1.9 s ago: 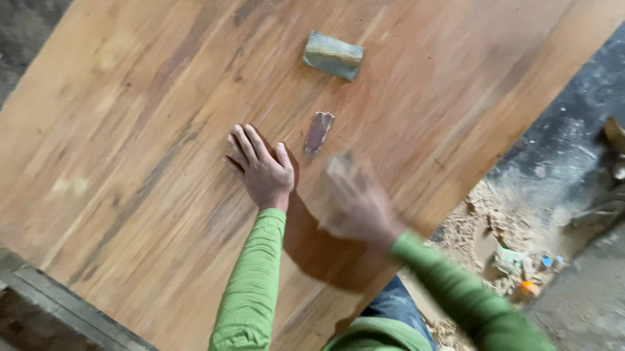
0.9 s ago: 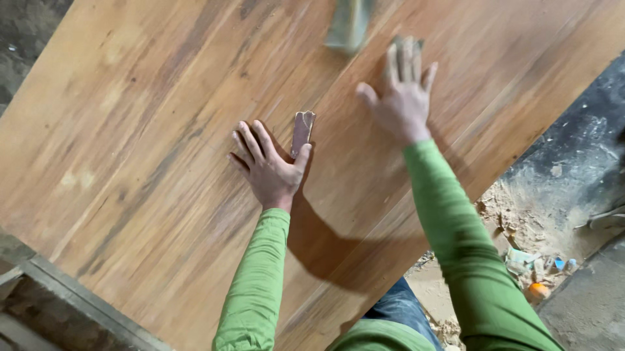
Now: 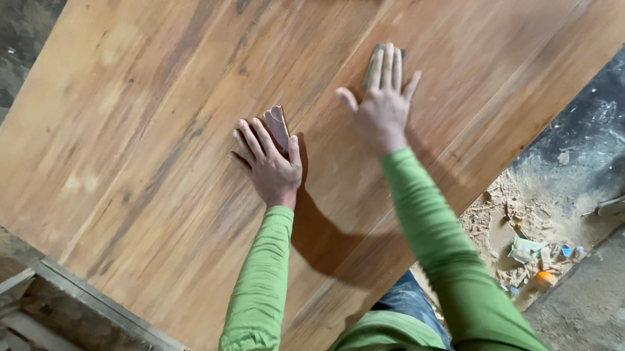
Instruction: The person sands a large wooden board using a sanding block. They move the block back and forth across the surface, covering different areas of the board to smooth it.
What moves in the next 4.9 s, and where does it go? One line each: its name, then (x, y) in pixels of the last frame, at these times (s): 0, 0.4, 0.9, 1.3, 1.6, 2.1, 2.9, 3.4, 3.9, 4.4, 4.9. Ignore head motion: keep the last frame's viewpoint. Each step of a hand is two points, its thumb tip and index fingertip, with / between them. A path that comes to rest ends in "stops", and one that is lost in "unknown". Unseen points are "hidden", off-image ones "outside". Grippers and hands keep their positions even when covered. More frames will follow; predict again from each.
small dark green sanding pad: (384, 66) (389, 70) (369, 108) (385, 94) (344, 119) (365, 49) (391, 96) (423, 53) (423, 59) (404, 79) (395, 92)
left hand: (294, 138)/(253, 121) (294, 138)/(252, 121) (294, 134)/(253, 117) (295, 134)/(252, 117) (281, 136)/(249, 118) stops
right hand: (337, 88)/(385, 50) (340, 91)/(392, 54) (325, 136)/(368, 92) (338, 114)/(387, 73) (303, 161)/(336, 108) (325, 82)/(358, 37) (341, 136)/(389, 86) (358, 79)/(420, 39) (355, 74)/(421, 44) (345, 96)/(407, 62) (340, 110)/(396, 75)

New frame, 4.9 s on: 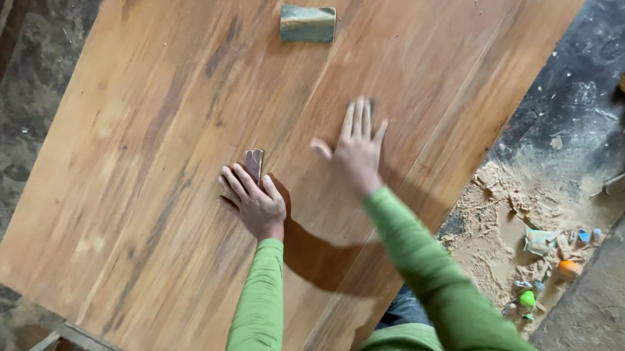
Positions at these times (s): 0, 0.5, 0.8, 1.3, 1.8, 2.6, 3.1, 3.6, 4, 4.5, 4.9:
small dark green sanding pad: (359, 117) (375, 113) (374, 148) (379, 178) (395, 136) (384, 154) (390, 141) (419, 115) (403, 143) (402, 158) (402, 155)
left hand: (267, 174)/(233, 163) (269, 170)/(235, 158) (264, 173)/(234, 160) (264, 174)/(233, 160) (265, 173)/(233, 160) (265, 174)/(233, 162) (267, 172)/(234, 160) (265, 173)/(234, 162) (267, 173)/(233, 162) (271, 174)/(235, 163) (424, 190)/(403, 155)
right hand: (312, 141)/(358, 102) (332, 145)/(371, 102) (333, 185)/(371, 142) (332, 212)/(372, 167) (343, 157)/(391, 125) (330, 177)/(380, 144) (340, 163)/(387, 132) (370, 135)/(417, 100) (365, 179)/(392, 135) (360, 191)/(396, 152) (456, 101)/(491, 77)

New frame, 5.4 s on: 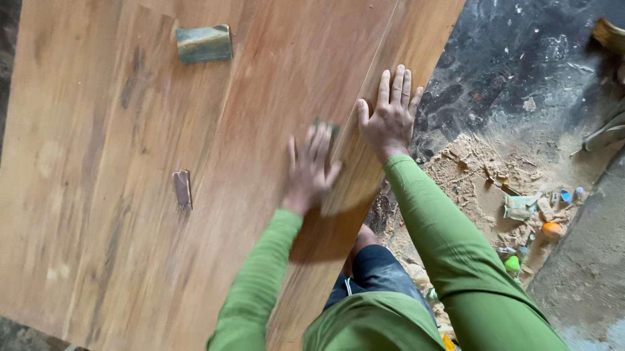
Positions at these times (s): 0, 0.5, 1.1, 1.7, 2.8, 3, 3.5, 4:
small dark green sanding pad: (322, 139) (318, 143) (302, 165) (304, 141) (360, 14) (342, 96) (368, 28) (350, 76)
left hand: (339, 165)/(325, 131) (343, 175)/(319, 137) (330, 200)/(303, 158) (330, 179)/(304, 137) (378, 50)/(363, 12) (361, 119)/(347, 83) (349, 77)/(324, 40) (315, 91)/(286, 63)
right hand: (361, 100)/(391, 72) (359, 100)/(388, 72) (362, 99)/(391, 70) (362, 102)/(390, 73) (367, 104)/(384, 77) (367, 105)/(384, 79) (366, 103)/(390, 74) (321, 115)/(347, 101)

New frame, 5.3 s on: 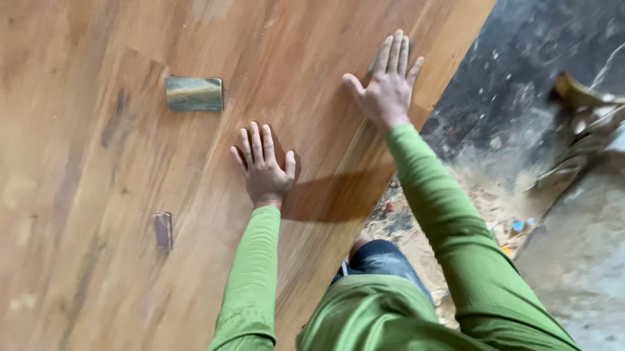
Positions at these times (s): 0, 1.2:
small dark green sanding pad: (392, 56) (368, 142)
right hand: (343, 79)/(390, 42) (328, 163)/(365, 122)

